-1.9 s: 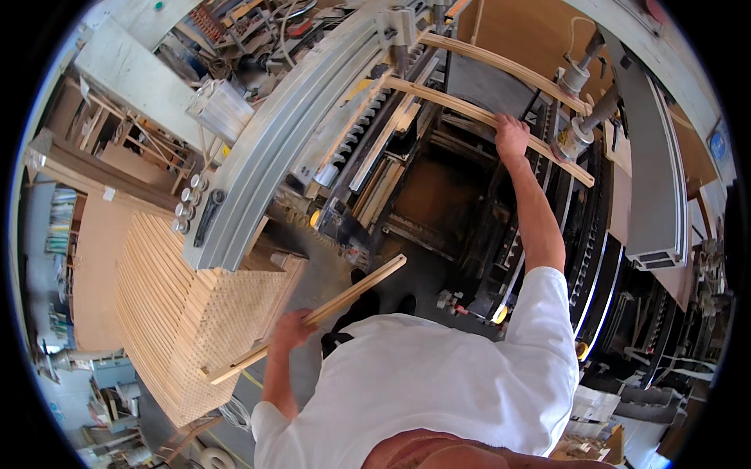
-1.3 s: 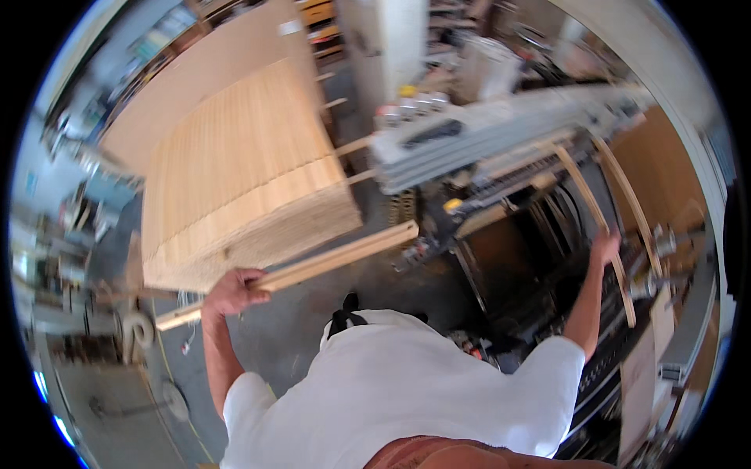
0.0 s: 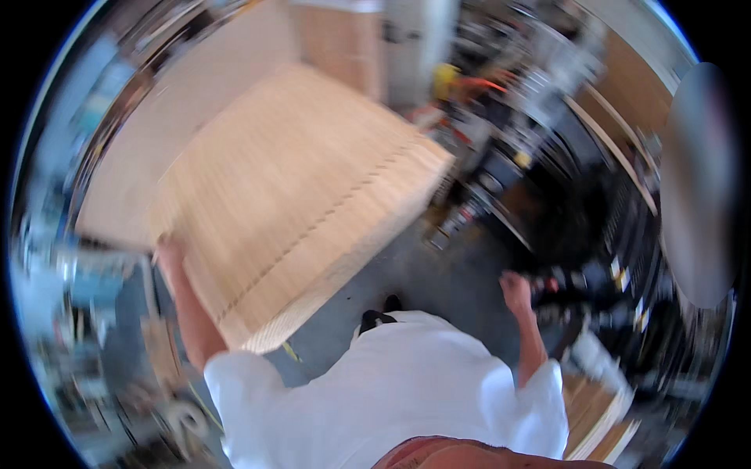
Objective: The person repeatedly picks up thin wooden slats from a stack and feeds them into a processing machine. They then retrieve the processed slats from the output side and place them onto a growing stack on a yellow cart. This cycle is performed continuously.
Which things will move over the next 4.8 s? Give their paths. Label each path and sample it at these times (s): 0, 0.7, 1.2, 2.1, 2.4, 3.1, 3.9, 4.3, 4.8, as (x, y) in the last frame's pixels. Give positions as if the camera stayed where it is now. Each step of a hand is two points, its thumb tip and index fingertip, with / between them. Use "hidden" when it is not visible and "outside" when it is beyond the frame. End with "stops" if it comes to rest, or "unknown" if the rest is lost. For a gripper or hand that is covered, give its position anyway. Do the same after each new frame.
thin grooved wooden slat: (615, 152) (615, 152) (615, 152) (620, 172) (589, 246) (553, 260) (486, 262) (452, 275) (216, 258)
thin grooved wooden slat: hidden hidden (525, 464) (641, 328) (655, 240) (636, 163) (633, 158) stops
left hand: (198, 232)/(195, 231) (548, 320)/(553, 312) (584, 326)/(587, 322) (624, 175)/(628, 167) (604, 247)/(609, 239) (556, 259)/(556, 247) (504, 270)/(501, 256) (454, 302)/(442, 279) (229, 281)/(232, 281)
right hand: (511, 284)/(514, 278) (539, 454)/(553, 455) outside (635, 354)/(641, 351) (657, 254)/(660, 247) (640, 171)/(638, 164) (636, 166)/(634, 158) (638, 159)/(640, 151) (566, 179)/(565, 173)

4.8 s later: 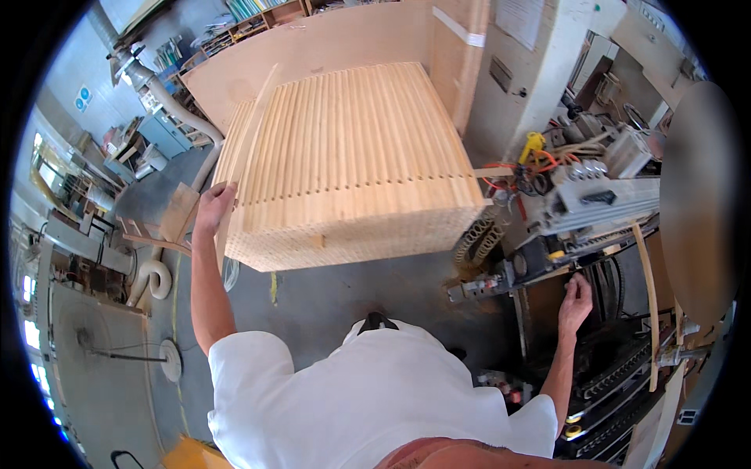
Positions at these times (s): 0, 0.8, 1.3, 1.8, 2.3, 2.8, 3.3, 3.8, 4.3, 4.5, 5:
thin grooved wooden slat: (238, 164) (234, 139) hidden hidden hidden hidden hidden hidden hidden hidden hidden
thin grooved wooden slat: (651, 305) (651, 305) (651, 305) (651, 305) (651, 305) (650, 309) (575, 360) (528, 344) (501, 330) (490, 321) (465, 316)
thin grooved wooden slat: hidden hidden hidden outside outside (560, 450) (635, 369) (650, 311) stops
left hand: (235, 187)/(238, 190) (243, 143)/(242, 145) (426, 246)/(437, 238) (451, 429)/(459, 427) (564, 356)/(571, 352) (640, 313)/(654, 303) (565, 371)/(573, 370) (519, 355)/(527, 353) (491, 337)/(499, 330) (481, 331)/(488, 322) (447, 325)/(453, 309)
right hand: (574, 282)/(576, 276) (457, 366)/(462, 363) outside outside outside (547, 461)/(558, 468) (627, 369)/(634, 368) (642, 304)/(647, 303) stops

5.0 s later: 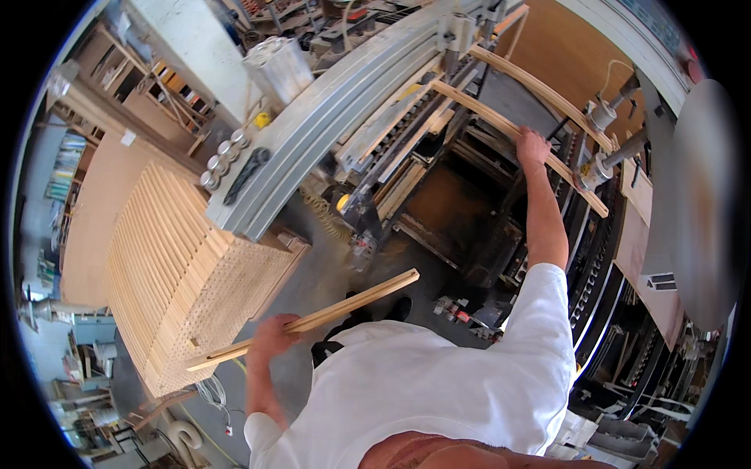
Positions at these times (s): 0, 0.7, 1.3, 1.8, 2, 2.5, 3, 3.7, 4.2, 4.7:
thin grooved wooden slat: (305, 324) (127, 344) (124, 325) hidden hidden hidden hidden hidden hidden hidden
thin grooved wooden slat: (526, 140) (526, 144) (526, 144) (526, 144) (526, 144) (526, 144) (526, 144) (516, 179) (425, 286) (365, 286)
thin grooved wooden slat: hidden hidden hidden hidden hidden outside outside (551, 340) (528, 175) (525, 142)
left hand: (300, 339)/(297, 322) (138, 358)/(141, 354) (125, 317)/(129, 323) (99, 283)/(95, 276) (166, 289)/(170, 274) (382, 382)/(390, 377) (480, 258)/(489, 245) (508, 186)/(518, 176) (434, 306)/(447, 292) (352, 305)/(351, 287)
right hand: (516, 138)/(523, 130) (346, 234)/(347, 225) (341, 331)/(347, 322) (342, 361)/(350, 350) (379, 400)/(391, 397) outside outside (544, 362)/(556, 350) (524, 174)/(522, 160) (524, 144)/(526, 137)

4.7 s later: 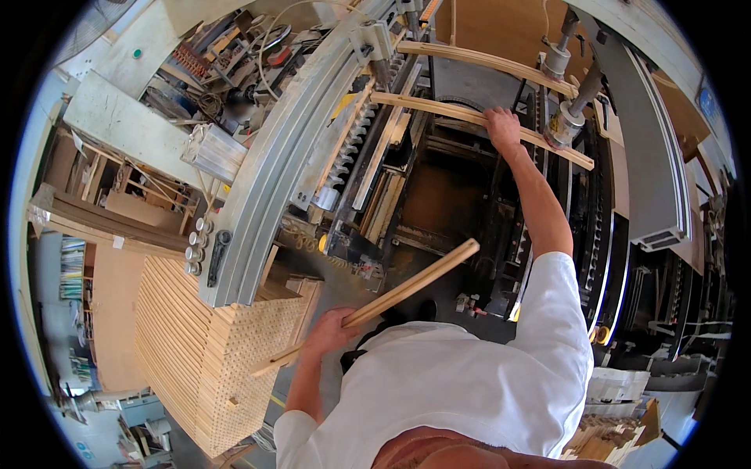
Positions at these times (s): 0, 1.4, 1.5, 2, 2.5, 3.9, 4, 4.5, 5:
thin grooved wooden slat: (366, 313) (210, 409) (177, 412) (172, 399) (145, 388) hidden hidden hidden hidden
thin grooved wooden slat: (487, 121) (485, 117) (485, 117) (485, 117) (485, 117) (485, 117) (489, 120) (477, 213) (414, 297)
thin grooved wooden slat: hidden hidden hidden hidden hidden (518, 449) (520, 443) (552, 265) (488, 137)
left hand: (360, 333)/(357, 317) (223, 437)/(220, 427) (191, 430)/(191, 424) (171, 399)/(174, 400) (154, 394)/(147, 393) (482, 155)/(484, 129) (482, 146)/(483, 119) (480, 224)/(487, 212) (435, 312)/(445, 293)
right hand: (487, 122)/(486, 114) (388, 207)/(388, 197) (348, 271)/(347, 264) (371, 356)/(373, 346) (376, 371)/(382, 368) outside outside/(516, 464) (557, 286)/(560, 268) (485, 136)/(477, 126)

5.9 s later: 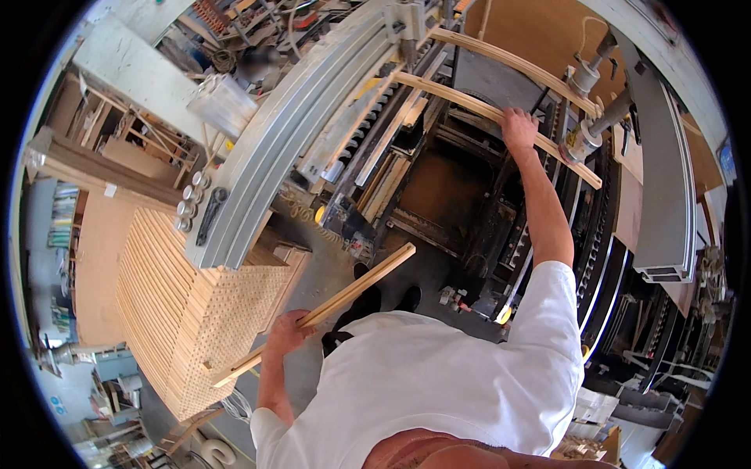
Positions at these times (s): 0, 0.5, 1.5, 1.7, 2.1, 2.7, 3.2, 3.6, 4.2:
thin grooved wooden slat: (317, 315) (253, 359) (144, 360) (144, 351) hidden hidden hidden hidden hidden
thin grooved wooden slat: (505, 120) (506, 116) (513, 127) (513, 127) (513, 127) (513, 127) (513, 127) (508, 126) (474, 217)
thin grooved wooden slat: hidden hidden hidden hidden hidden outside outside (473, 450) (567, 266)
left hand: (315, 332)/(311, 316) (252, 384)/(247, 372) (141, 359)/(144, 360) (140, 350)/(144, 350) (118, 325)/(115, 320) (394, 379)/(403, 372) (462, 274)/(470, 263) (492, 121)/(502, 98) (473, 235)/(481, 225)
right hand: (502, 121)/(507, 113) (497, 109)/(509, 102) (359, 331)/(361, 328) (368, 349)/(370, 347) (372, 373)/(377, 364) outside outside (463, 434)/(477, 430) (560, 279)/(566, 263)

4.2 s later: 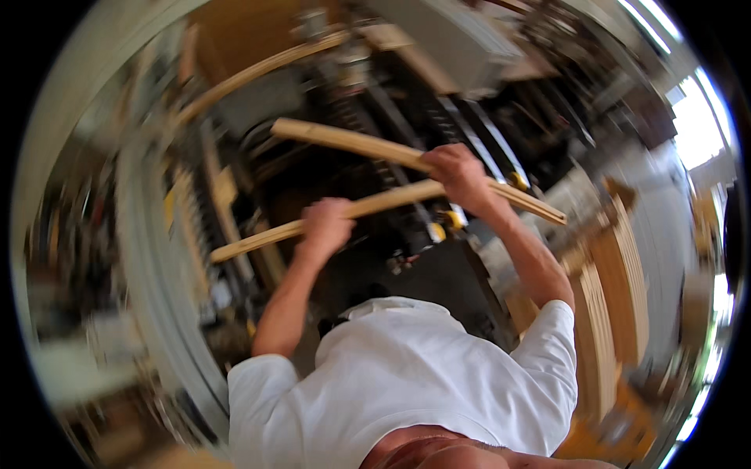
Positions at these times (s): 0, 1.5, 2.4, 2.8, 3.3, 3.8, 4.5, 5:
thin grooved wooden slat: (334, 216) (353, 383) outside outside outside hidden hidden hidden
thin grooved wooden slat: (425, 162) (278, 129) (271, 170) stops
left hand: (351, 223)/(347, 211) (364, 392)/(349, 388) outside outside outside outside (450, 383)/(444, 376) (446, 372)/(440, 366)
right hand: (434, 172)/(423, 159) (281, 128)/(274, 126) (322, 387)/(318, 387) (380, 379)/(376, 373) (416, 368)/(420, 364) (455, 378)/(450, 370) (572, 348)/(579, 336) (575, 346)/(580, 334)

